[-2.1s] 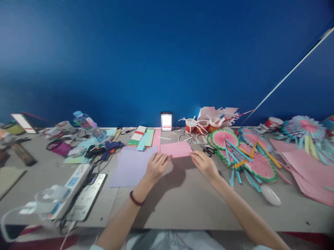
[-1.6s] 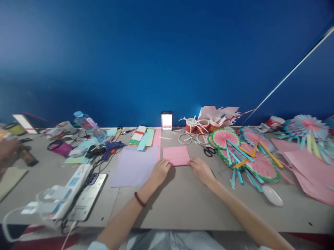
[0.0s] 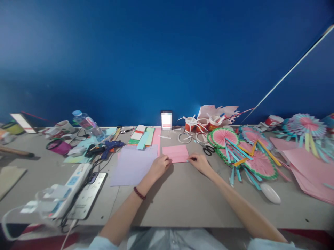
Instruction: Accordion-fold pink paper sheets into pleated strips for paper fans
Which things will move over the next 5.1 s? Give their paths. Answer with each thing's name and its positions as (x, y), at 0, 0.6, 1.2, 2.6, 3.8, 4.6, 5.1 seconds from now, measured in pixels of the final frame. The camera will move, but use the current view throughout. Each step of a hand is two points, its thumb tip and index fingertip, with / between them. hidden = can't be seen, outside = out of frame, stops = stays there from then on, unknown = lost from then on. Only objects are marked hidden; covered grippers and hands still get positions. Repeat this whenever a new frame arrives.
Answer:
pink pleated paper with blue edges: (175, 153) (175, 153) (175, 154) (175, 154) (175, 153) (176, 165) (177, 169)
left hand: (171, 161)/(171, 164) (169, 162)/(171, 162) (167, 164)/(169, 164) (175, 177)/(172, 164) (169, 162)/(169, 163) (165, 156)/(164, 155) (164, 157)/(163, 152)
right hand: (189, 159)/(187, 161) (189, 160)/(186, 161) (190, 165)/(186, 165) (184, 174)/(180, 162) (188, 164)/(185, 163) (190, 158)/(189, 158) (191, 159)/(190, 160)

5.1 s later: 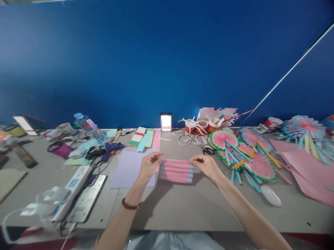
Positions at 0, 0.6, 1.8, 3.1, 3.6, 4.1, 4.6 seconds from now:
pink pleated paper with blue edges: (176, 171) (175, 159) (180, 159) (174, 154) stops
left hand: (164, 159)/(163, 155) (172, 162)/(174, 161) (166, 166)/(173, 163) (166, 163)/(169, 164) (166, 159)/(170, 160) stops
right hand: (190, 161)/(190, 162) (189, 160)/(186, 161) (194, 159)/(189, 155) (188, 162)/(185, 163) (187, 158)/(185, 159) stops

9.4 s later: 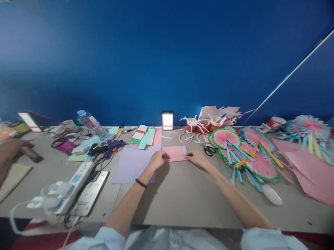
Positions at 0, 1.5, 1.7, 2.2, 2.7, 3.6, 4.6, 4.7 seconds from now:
left hand: (168, 160)/(169, 159) (168, 161)/(168, 162) (168, 160)/(168, 160) (168, 160)/(169, 162) (168, 163)/(171, 162) (171, 172)/(173, 165) (166, 162)/(168, 163) (167, 162)/(168, 163)
right hand: (186, 157)/(185, 158) (186, 157)/(185, 158) (186, 157)/(184, 158) (186, 158)/(185, 157) (186, 158)/(185, 159) (186, 167)/(180, 160) (184, 162)/(183, 161) (184, 162)/(182, 160)

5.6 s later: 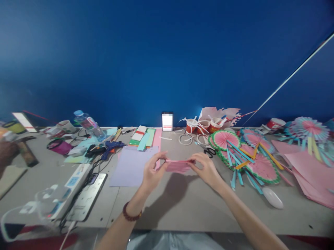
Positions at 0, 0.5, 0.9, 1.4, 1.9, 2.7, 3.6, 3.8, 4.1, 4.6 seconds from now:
pink pleated paper with blue edges: (176, 165) (178, 165) (180, 162) (181, 167) (178, 169) (179, 170) (176, 170) (175, 171) (174, 177) (173, 174)
left hand: (167, 162)/(166, 153) (170, 167)/(168, 158) (173, 169)/(176, 161) (173, 170)/(177, 169) (171, 170)/(175, 164) (164, 169)/(167, 167) (160, 169)/(163, 166) (161, 167)/(161, 163) (163, 166)/(161, 161) (162, 164)/(160, 161)
right hand: (189, 162)/(188, 163) (191, 163)/(191, 167) (195, 163)/(192, 165) (187, 169)/(186, 168) (189, 168)/(186, 169) (193, 166)/(189, 160) (193, 165)/(190, 166) (192, 164)/(190, 167) (189, 169)/(187, 167) (189, 167)/(188, 169)

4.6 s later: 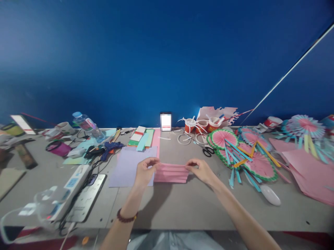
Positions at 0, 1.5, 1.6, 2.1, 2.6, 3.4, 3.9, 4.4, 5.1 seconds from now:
pink pleated paper with blue edges: (172, 173) (176, 151) (178, 153) (175, 159) (176, 165) (173, 159) (173, 156) stops
left hand: (160, 164)/(158, 160) (168, 168)/(170, 168) (167, 169)/(169, 169) (164, 170)/(168, 172) (167, 172)/(170, 170) (163, 164)/(166, 164) (167, 166)/(169, 166) (164, 161)/(168, 163) (167, 162)/(167, 163)
right hand: (187, 166)/(186, 168) (179, 175)/(171, 168) (183, 170)/(176, 166) (192, 162)/(184, 156) (191, 163)/(188, 165) (189, 161)/(185, 162) (188, 163)/(183, 163) (187, 160)/(183, 162) (186, 161)/(183, 161)

